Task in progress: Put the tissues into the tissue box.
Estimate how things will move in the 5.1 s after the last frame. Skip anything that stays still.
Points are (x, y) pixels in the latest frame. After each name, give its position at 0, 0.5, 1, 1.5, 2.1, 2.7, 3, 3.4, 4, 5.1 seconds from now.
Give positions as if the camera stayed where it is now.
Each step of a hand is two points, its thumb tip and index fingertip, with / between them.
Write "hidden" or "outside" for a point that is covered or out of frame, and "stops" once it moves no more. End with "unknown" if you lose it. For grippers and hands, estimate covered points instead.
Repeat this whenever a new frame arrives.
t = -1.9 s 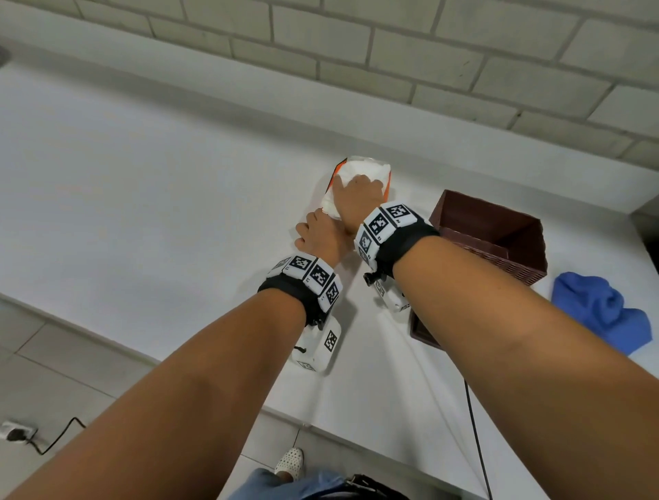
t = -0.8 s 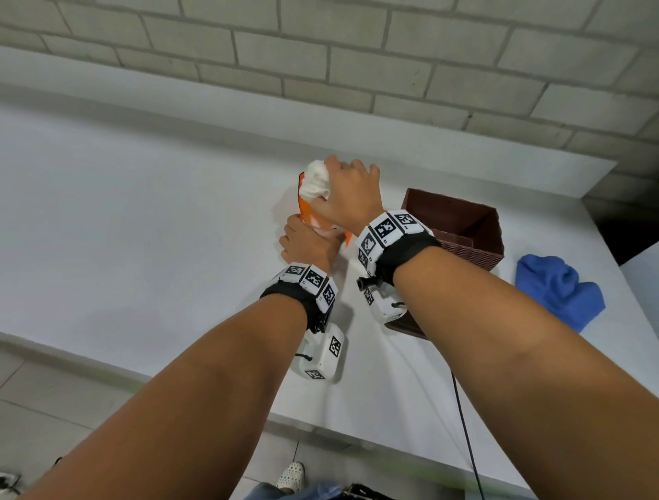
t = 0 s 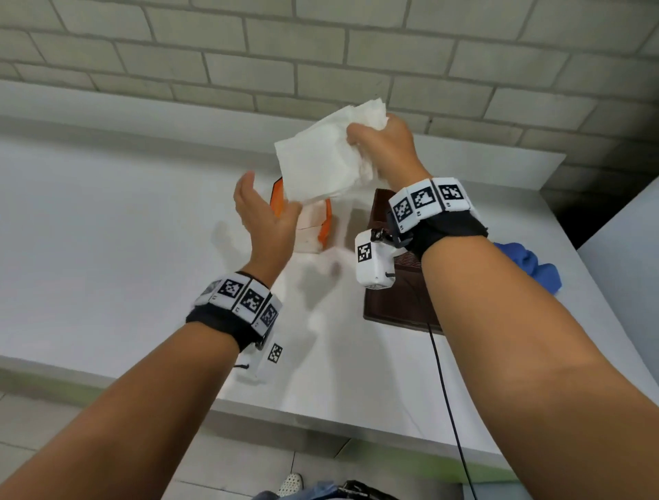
thick stack of white tissues: (324, 155) (368, 170) (396, 184) (406, 193) (428, 189) (418, 201) (416, 205) (416, 213) (411, 212) (408, 216)
left hand: (296, 200)/(249, 179) (347, 152)/(352, 168) (377, 174)/(375, 180) (411, 169)/(401, 184) (418, 148)/(417, 172) (393, 187)/(403, 188) (394, 187)/(396, 187) (397, 196)/(390, 193) (388, 197)/(381, 175) (401, 214)/(397, 211)
right hand: (351, 135)/(351, 132) (411, 159)/(397, 156) (449, 165)/(423, 176) (427, 166)/(428, 170) (466, 145)/(447, 172) (442, 189)/(446, 189) (435, 195)/(449, 195) (432, 203)/(436, 208) (445, 207)/(458, 197) (416, 221)/(420, 218)

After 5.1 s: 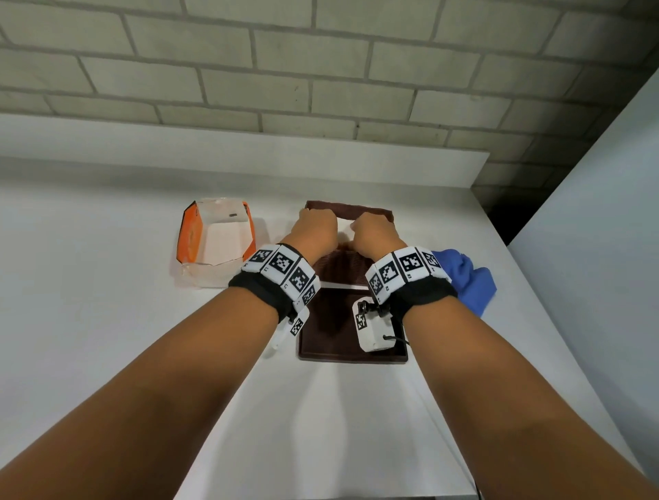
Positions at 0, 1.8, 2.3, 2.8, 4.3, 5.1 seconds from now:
thin stack of white tissues: (224, 242) hidden hidden hidden (347, 205) (352, 223)

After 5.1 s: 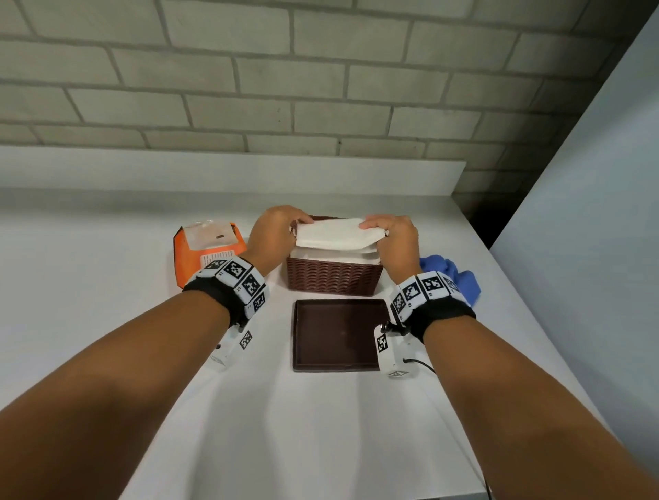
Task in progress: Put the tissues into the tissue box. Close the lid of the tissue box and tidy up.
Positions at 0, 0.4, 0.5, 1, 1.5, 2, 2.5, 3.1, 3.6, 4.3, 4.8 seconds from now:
thin stack of white tissues: (338, 234) (335, 236) (335, 236) (331, 240) (332, 237) (329, 241) (338, 254) (338, 254) hidden hidden hidden
flat dark brown tissue box lid: (341, 334) (341, 334) (341, 334) (341, 334) (341, 334) (341, 334) (336, 326) (285, 285) (314, 212) (333, 235) hidden
left hand: (286, 232)/(308, 219) (289, 234)/(310, 233) (286, 230)/(308, 230) (315, 243)/(321, 227) (325, 255)/(322, 231) (314, 239)/(320, 227) (296, 237)/(308, 230) (258, 236)/(267, 246) (274, 211)/(286, 220) (290, 230)/(288, 250) unknown
right hand: (386, 245)/(361, 225) (376, 251)/(355, 235) (379, 248)/(358, 238) (339, 245)/(338, 226) (336, 252)/(342, 233) (344, 242)/(343, 229) (293, 329)/(305, 318) (270, 251)/(279, 266) (357, 189)/(352, 194) (380, 232)/(377, 242) unknown

